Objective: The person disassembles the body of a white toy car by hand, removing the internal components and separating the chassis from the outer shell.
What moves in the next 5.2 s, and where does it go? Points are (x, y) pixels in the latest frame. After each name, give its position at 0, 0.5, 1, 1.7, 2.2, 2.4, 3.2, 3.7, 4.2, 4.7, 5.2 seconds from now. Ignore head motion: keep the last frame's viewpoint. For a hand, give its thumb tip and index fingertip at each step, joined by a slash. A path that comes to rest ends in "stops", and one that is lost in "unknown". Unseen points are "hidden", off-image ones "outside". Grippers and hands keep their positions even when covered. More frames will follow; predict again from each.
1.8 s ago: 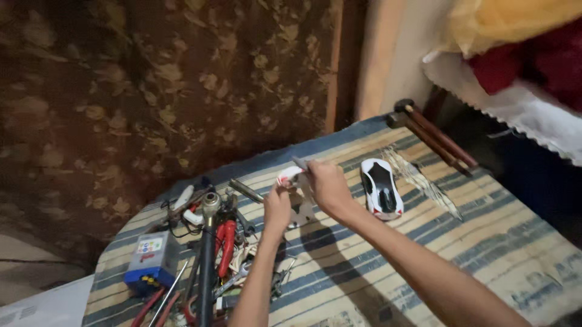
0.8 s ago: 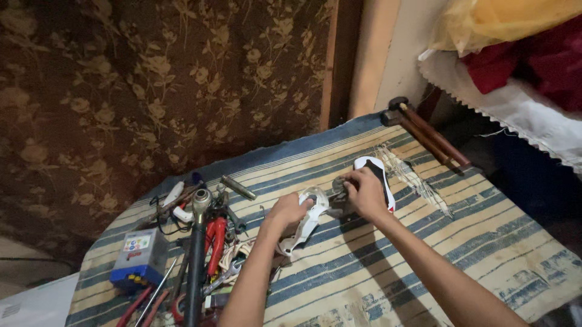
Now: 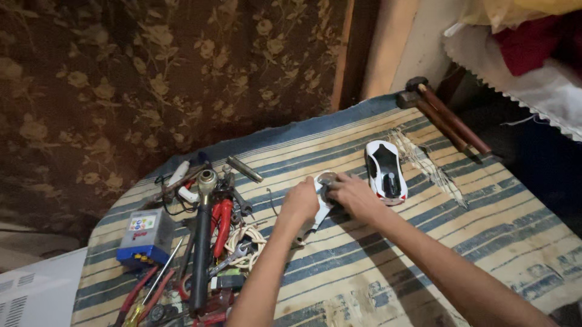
white toy car body shell: (316, 207) (321, 198) (320, 197) (322, 201) (319, 207) (317, 208) (314, 195) (318, 189) (320, 188) (325, 188) (313, 177)
small grey cloth: (329, 186) (333, 187) (337, 193) (333, 196) (330, 202) (330, 196) (341, 187) (337, 186) (332, 195) (338, 202) (337, 192)
left hand: (309, 195)/(309, 186) (314, 195)/(311, 185) (314, 195)/(310, 185) (319, 202)/(313, 188) (313, 195)/(315, 186) (314, 194)/(314, 185) (312, 189)/(307, 186) (316, 186)/(309, 179) (316, 185)/(310, 173) (317, 184)/(312, 177) (299, 177)/(296, 175)
right hand: (341, 203)/(331, 198) (334, 213)/(330, 211) (326, 220)/(318, 216) (335, 212)/(327, 205) (335, 212)/(334, 211) (329, 198)/(326, 192) (330, 207)/(321, 208) (329, 214)/(317, 206) (333, 212)/(323, 208) (331, 224)/(316, 222) (318, 210)/(314, 200)

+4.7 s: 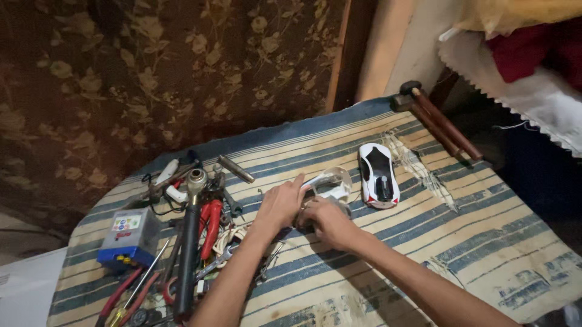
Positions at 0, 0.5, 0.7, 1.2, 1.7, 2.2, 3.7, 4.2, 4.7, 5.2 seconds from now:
white toy car body shell: (315, 190) (303, 179) (300, 177) (302, 172) (297, 169) (298, 165) (289, 169) (284, 164) (281, 166) (278, 166)
small grey cloth: (327, 205) (327, 194) (329, 201) (312, 197) (314, 199) (326, 194) (328, 184) (313, 190) (322, 179) (311, 181)
left hand: (307, 187)/(302, 179) (289, 178)/(287, 177) (286, 177)/(287, 177) (287, 179)/(286, 176) (287, 179)/(284, 176) (287, 179)/(278, 169) (290, 185)/(287, 183) (288, 184)/(284, 180) (291, 184)/(286, 183) (286, 181)/(285, 180)
right hand: (320, 227)/(305, 224) (307, 213)/(304, 202) (310, 223)/(298, 213) (306, 204)/(297, 196) (320, 204)/(312, 200) (314, 211)/(302, 203) (309, 208)/(305, 202) (314, 209)/(299, 195) (306, 204)/(305, 199) (301, 201)/(297, 194)

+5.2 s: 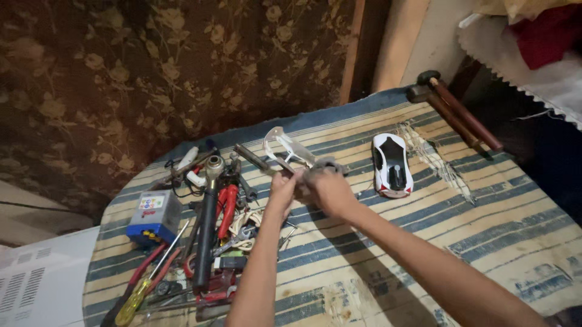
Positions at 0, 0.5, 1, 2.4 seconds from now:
white toy car body shell: (291, 157) (300, 172) (299, 172) (309, 165)
small grey cloth: (323, 172) (328, 178) (324, 163) (324, 195)
left hand: (298, 172)/(297, 171) (291, 170)/(289, 167) (289, 174)/(268, 158) (292, 167)/(282, 165)
right hand: (313, 190)/(309, 184) (334, 202)/(331, 195) (333, 168)/(333, 160) (333, 207)/(328, 186)

